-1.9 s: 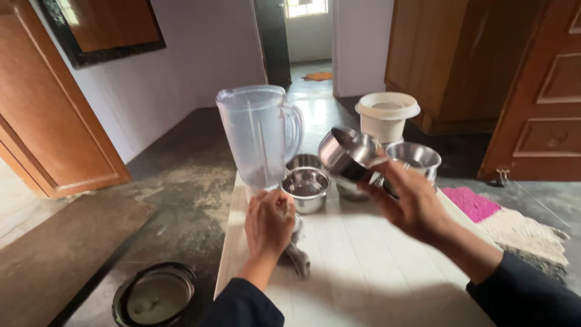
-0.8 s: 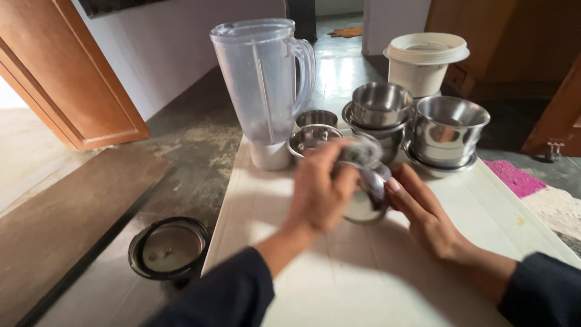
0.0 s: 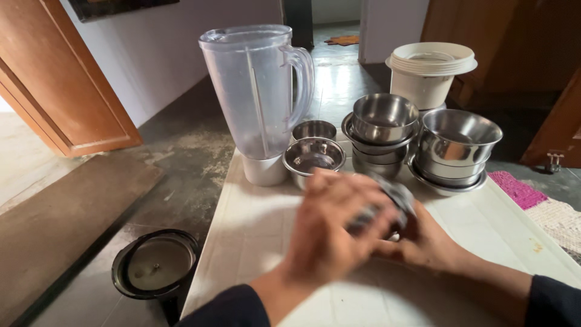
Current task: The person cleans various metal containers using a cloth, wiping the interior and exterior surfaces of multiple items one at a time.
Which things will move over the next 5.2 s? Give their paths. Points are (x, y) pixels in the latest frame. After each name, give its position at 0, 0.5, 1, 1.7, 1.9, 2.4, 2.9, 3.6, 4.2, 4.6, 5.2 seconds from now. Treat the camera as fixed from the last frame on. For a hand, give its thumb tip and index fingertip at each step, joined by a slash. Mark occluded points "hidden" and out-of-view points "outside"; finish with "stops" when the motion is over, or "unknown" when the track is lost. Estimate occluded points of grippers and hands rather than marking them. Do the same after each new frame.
small steel bowl: (386, 223) (379, 224) (376, 214) (380, 220) (385, 222) (385, 218) (390, 219) (377, 217) (371, 202) (358, 228) (377, 201)
grey cloth: (383, 204) (382, 205) (367, 199) (355, 198) (370, 206) (381, 208) (387, 205) (360, 192) (355, 244) (331, 211) (348, 232)
left hand: (391, 214)/(383, 204) (390, 227)/(378, 204) (381, 232)/(373, 204) (359, 199)/(353, 186) (387, 215)/(375, 195) (395, 232)/(391, 225) (378, 213)/(380, 200) (368, 194)/(364, 186) (316, 180)/(372, 199) (308, 180)/(367, 200) (307, 177)/(365, 208)
right hand: (373, 243)/(371, 202) (370, 246)/(370, 206) (374, 248)/(369, 208) (369, 255)/(360, 233) (371, 251)/(360, 228) (376, 235)/(374, 211) (375, 235)/(368, 216) (369, 253)/(362, 220) (359, 258)/(361, 224) (367, 287)/(346, 246) (369, 248)/(363, 217)

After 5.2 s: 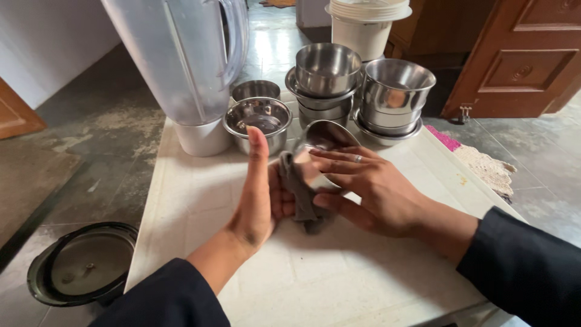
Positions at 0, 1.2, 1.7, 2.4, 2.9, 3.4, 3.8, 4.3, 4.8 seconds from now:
small steel bowl: (325, 153) (331, 136) (322, 157) (325, 160) (323, 155) (327, 160) (323, 162) (322, 166) (325, 157)
grey cloth: (298, 189) (303, 133) (262, 173) (314, 137) (330, 180) (249, 196) (239, 203) (240, 208) (317, 176)
left hand: (245, 132)/(313, 163) (304, 184)/(311, 143) (309, 200)/(318, 197) (315, 147)/(308, 128) (331, 184)/(329, 183) (369, 225)/(310, 188) (368, 227)/(313, 168) (368, 232)/(320, 175) (348, 198)/(337, 172)
right hand: (321, 202)/(312, 172) (326, 183)/(337, 175) (326, 210)/(324, 115) (321, 209)/(325, 122) (325, 210)/(325, 120) (330, 209)/(319, 129) (326, 210)/(320, 130) (326, 213)/(323, 132) (329, 210)/(321, 124)

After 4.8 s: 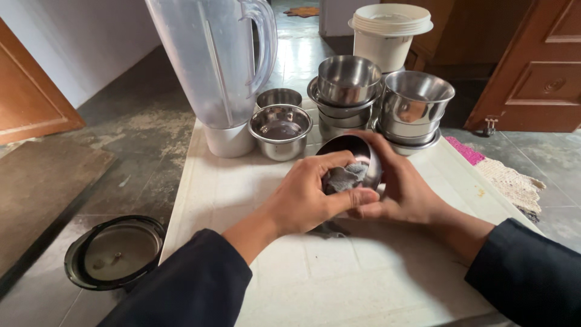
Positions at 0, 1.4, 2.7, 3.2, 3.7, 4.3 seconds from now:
small steel bowl: (350, 166) (357, 168) (375, 168) (356, 170) (362, 174) (355, 171)
grey cloth: (343, 183) (321, 210) (370, 144) (330, 198) (329, 195) (320, 203)
left hand: (373, 205)/(361, 182) (358, 176)/(354, 180) (379, 190)/(379, 163) (339, 149)/(337, 141) (351, 157)/(345, 152) (329, 140)/(325, 142)
right hand: (353, 216)/(349, 136) (344, 210)/(352, 136) (364, 203)/(359, 168) (347, 203)/(343, 171) (356, 209)/(350, 191) (351, 205)/(359, 203)

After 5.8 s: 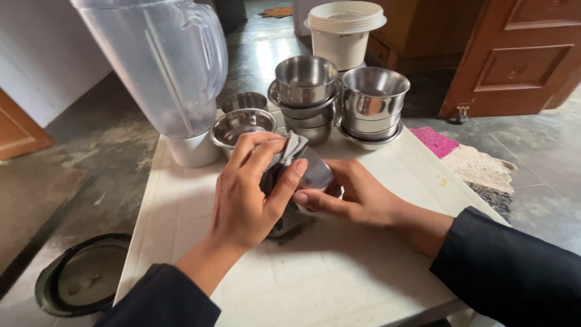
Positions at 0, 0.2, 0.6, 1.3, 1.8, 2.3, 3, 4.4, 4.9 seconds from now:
small steel bowl: (309, 177) (292, 179) (290, 176) (298, 176) (292, 173) (300, 173) (284, 147) (302, 160) (268, 166)
grey cloth: (283, 186) (280, 198) (275, 210) (274, 221) (269, 221) (287, 219) (269, 212) (275, 206) (282, 229)
left hand: (298, 165)/(286, 143) (285, 155)/(273, 141) (265, 147)/(270, 164) (262, 149)/(268, 154) (255, 147)/(261, 155) (281, 160)/(281, 158) (216, 144)/(284, 153) (323, 218)/(271, 126) (290, 202)/(240, 123)
right hand: (303, 198)/(299, 188) (299, 215)/(295, 202) (285, 206)/(293, 185) (290, 179)/(279, 177) (286, 162)/(281, 179) (312, 132)/(320, 179) (277, 200)/(268, 175) (310, 157)/(302, 164) (298, 204)/(289, 160)

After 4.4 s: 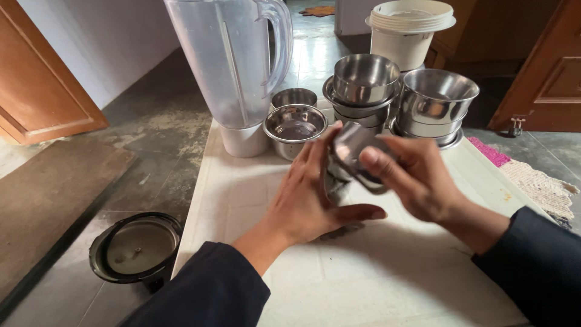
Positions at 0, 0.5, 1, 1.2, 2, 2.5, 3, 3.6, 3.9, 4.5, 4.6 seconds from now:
small steel bowl: (361, 157) (331, 159) (320, 167) (321, 169) (327, 175) (324, 187) (326, 185) (319, 182) (323, 180) (320, 181) (316, 178)
grey cloth: (336, 200) (330, 224) (376, 186) (370, 195) (299, 185) (325, 203) (326, 187) (322, 189) (313, 181) (331, 197) (341, 191)
left hand: (381, 217)/(337, 120) (347, 198)/(309, 115) (334, 212)/(306, 128) (334, 216)/(308, 128) (337, 229)/(318, 139) (336, 237)/(324, 152) (339, 237)/(327, 152) (340, 229)/(323, 150) (332, 229)/(322, 151) (339, 226)/(315, 144) (341, 227)/(314, 144)
right hand: (374, 155)/(359, 161) (347, 201)/(342, 156) (377, 139)/(380, 143) (361, 178)/(364, 169) (355, 221)/(316, 191) (351, 233)/(338, 218) (341, 206)/(337, 196) (341, 197)/(346, 191) (325, 218)/(311, 201) (328, 246)/(330, 193) (338, 211)/(334, 175)

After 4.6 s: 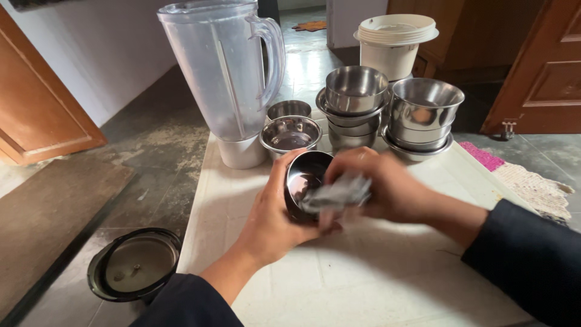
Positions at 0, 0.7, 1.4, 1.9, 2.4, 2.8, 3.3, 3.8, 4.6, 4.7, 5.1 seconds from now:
small steel bowl: (311, 184) (312, 187) (309, 181) (293, 188) (303, 185) (295, 186) (295, 171) (300, 189) (282, 166) (291, 173) (314, 184)
grey cloth: (336, 195) (337, 191) (381, 197) (329, 175) (357, 218) (351, 217) (353, 225) (350, 234) (340, 231) stops
left hand: (338, 231)/(308, 152) (339, 227)/(305, 153) (322, 200)/(303, 160) (299, 173)/(305, 180) (308, 182)/(306, 175) (247, 154)/(306, 159) (326, 191)/(283, 137) (271, 158)/(296, 161) (289, 169)/(256, 137) (292, 173)/(265, 144) (276, 162)/(288, 156)
right hand: (334, 216)/(329, 180) (339, 190)/(341, 176) (352, 150)/(378, 169) (332, 203)/(313, 187) (337, 189)/(338, 183) (341, 186)/(329, 190) (341, 198)/(322, 178) (345, 206)/(318, 186) (352, 180)/(343, 173) (342, 183)/(357, 138) (336, 218)/(327, 193)

